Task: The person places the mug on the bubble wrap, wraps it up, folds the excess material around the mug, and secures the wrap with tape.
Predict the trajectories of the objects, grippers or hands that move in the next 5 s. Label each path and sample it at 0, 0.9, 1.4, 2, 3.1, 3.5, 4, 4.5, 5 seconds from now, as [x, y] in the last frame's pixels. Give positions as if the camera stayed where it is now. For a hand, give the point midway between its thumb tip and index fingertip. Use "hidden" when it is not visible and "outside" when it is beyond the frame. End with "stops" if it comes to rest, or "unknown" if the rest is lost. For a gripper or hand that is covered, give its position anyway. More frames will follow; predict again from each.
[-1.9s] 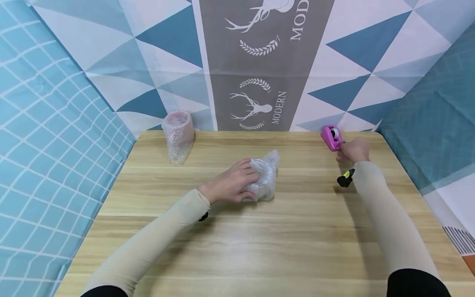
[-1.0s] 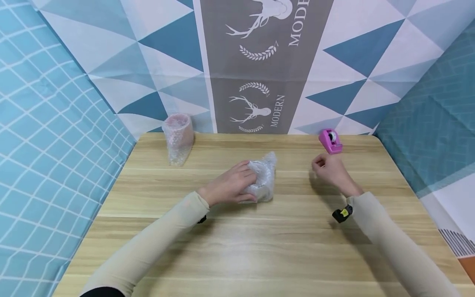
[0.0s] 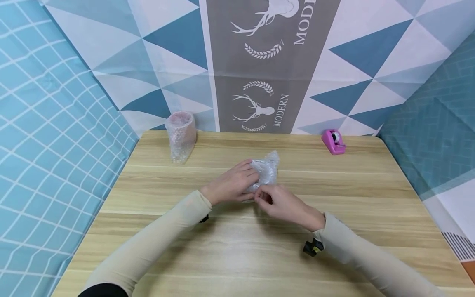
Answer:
right hand: [252, 202] [253, 199] [259, 198] [271, 195] [277, 186] [315, 158] [341, 141] [338, 145] [339, 148]

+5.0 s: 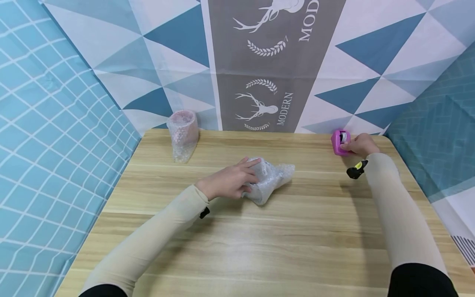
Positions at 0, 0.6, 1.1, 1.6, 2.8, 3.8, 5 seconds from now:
pink tape dispenser: [341, 143] [340, 143] [339, 142] [329, 145] [326, 145] [328, 142] [329, 142]
right hand: [345, 148] [348, 139] [348, 139] [342, 141] [339, 145] [340, 155] [260, 185]

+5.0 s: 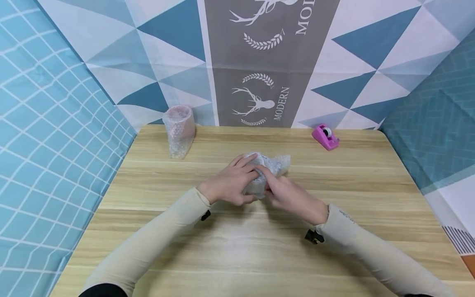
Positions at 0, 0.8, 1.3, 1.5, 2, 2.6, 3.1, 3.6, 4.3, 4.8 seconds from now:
left hand: [253, 188] [254, 186] [255, 187] [255, 186] [255, 185] [244, 176] [239, 163] [240, 171] [240, 175] [236, 172]
right hand: [257, 180] [261, 184] [262, 179] [265, 178] [261, 177] [279, 162] [275, 187] [250, 194] [276, 158] [273, 170]

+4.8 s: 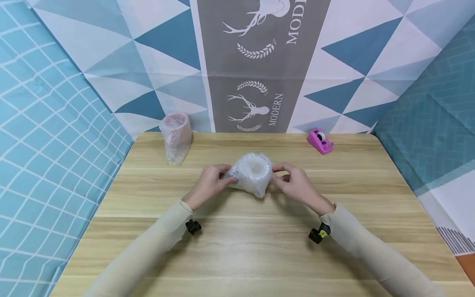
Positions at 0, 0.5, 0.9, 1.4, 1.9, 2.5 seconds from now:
white mug in bubble wrap: [252, 175] [252, 174] [240, 171] [216, 151] [208, 137] hidden
left hand: [231, 177] [231, 178] [216, 177] [197, 161] [194, 148] unknown
right hand: [268, 175] [271, 176] [277, 178] stops

